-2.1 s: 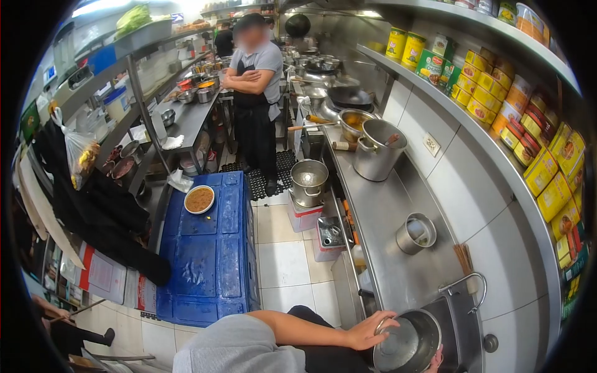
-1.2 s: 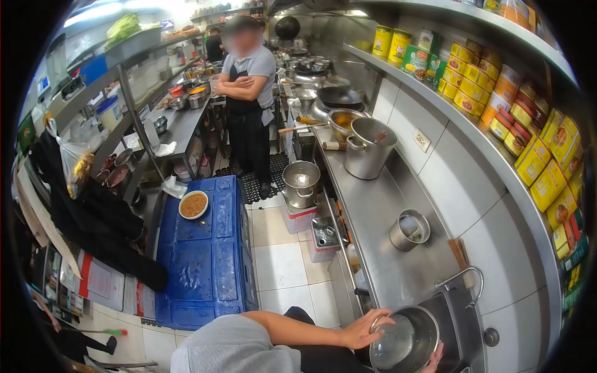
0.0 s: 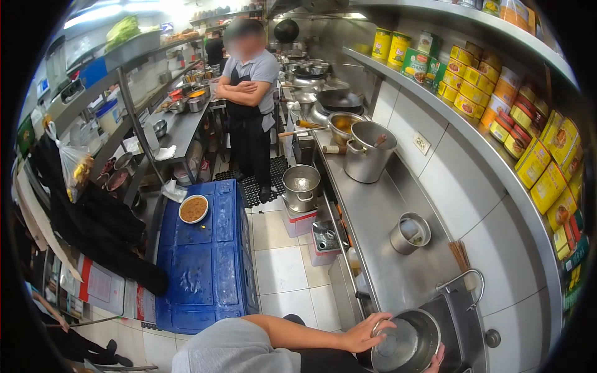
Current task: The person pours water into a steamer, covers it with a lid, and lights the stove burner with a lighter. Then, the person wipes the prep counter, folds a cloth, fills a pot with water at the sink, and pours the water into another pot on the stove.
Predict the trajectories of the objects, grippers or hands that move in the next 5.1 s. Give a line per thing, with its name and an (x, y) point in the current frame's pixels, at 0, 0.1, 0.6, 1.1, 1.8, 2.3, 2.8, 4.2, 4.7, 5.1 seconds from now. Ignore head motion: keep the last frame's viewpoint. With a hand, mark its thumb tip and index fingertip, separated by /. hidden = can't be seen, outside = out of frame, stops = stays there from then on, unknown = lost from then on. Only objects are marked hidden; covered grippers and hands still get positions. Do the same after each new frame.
stainless steel pot with two handles: (406, 342) (406, 343) (407, 341) (407, 342) (407, 342) (405, 345) outside hidden hidden hidden
right hand: (435, 355)/(442, 344) (435, 355)/(441, 345) (437, 354)/(441, 344) (436, 354)/(442, 344) (437, 353)/(443, 344) (436, 356)/(442, 342) outside unknown

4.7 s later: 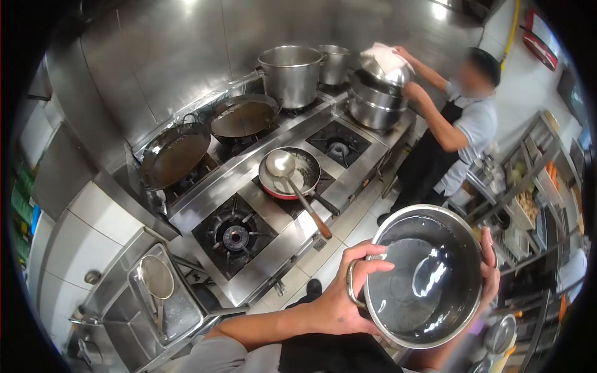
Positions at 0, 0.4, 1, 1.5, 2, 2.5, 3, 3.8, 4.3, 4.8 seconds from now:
stainless steel pot with two handles: (424, 276) (443, 161) (395, 93) (375, 55) (348, 46) (336, 45) (330, 44) (319, 39) (317, 33) (321, 19)
left hand: (387, 332)/(393, 264) (436, 215)/(418, 152) (424, 130)/(395, 103) (388, 76)/(368, 61) (354, 42)/(336, 36) (326, 28)/(313, 35) (312, 29)/(306, 40) (296, 30)/(293, 48) (288, 27)/(291, 41) (294, 7)/(291, 20)

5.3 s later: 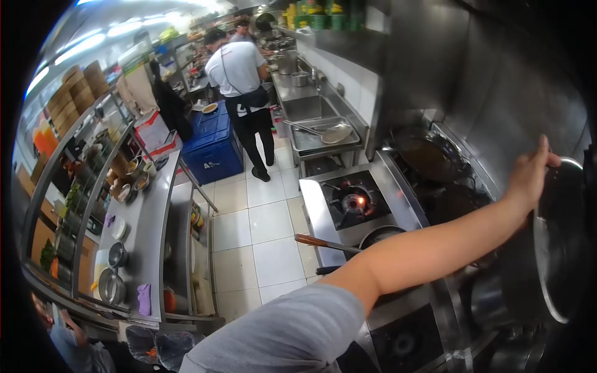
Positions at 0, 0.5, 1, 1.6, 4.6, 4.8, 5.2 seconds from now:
stainless steel pot with two handles: (541, 244) (221, 169) (242, 148) (281, 86) (307, 113) stops
left hand: (539, 137)/(551, 166) (175, 150)/(194, 154) (189, 141)/(196, 139) (202, 233)/(203, 240) (222, 163)/(220, 165) (223, 170)/(221, 172) (212, 191)/(212, 193)

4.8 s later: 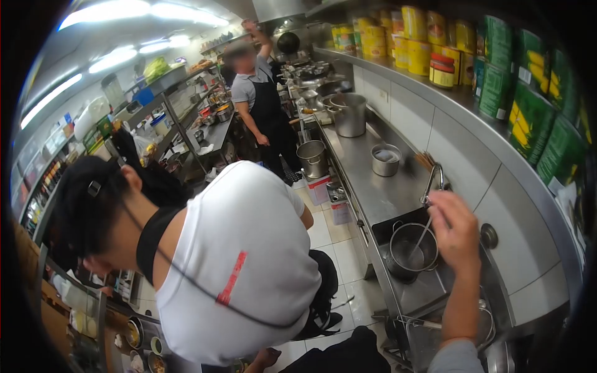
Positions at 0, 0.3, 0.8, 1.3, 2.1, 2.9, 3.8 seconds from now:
left hand: (279, 355)/(275, 354) outside outside (203, 352)/(189, 341) (203, 348)/(186, 334) (202, 347)/(187, 332) unknown
right hand: (436, 209)/(436, 199) (457, 130)/(461, 112) (455, 121)/(463, 108) (456, 122)/(463, 103) (461, 121)/(460, 102) (459, 115)/(458, 96) (456, 119)/(458, 102)

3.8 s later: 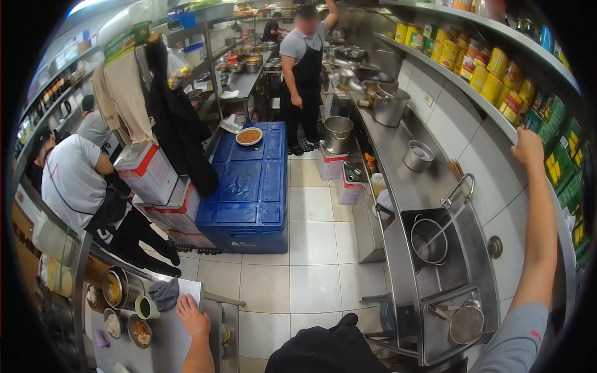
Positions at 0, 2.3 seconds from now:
right hand: (516, 148)/(521, 137) (522, 125)/(527, 138)

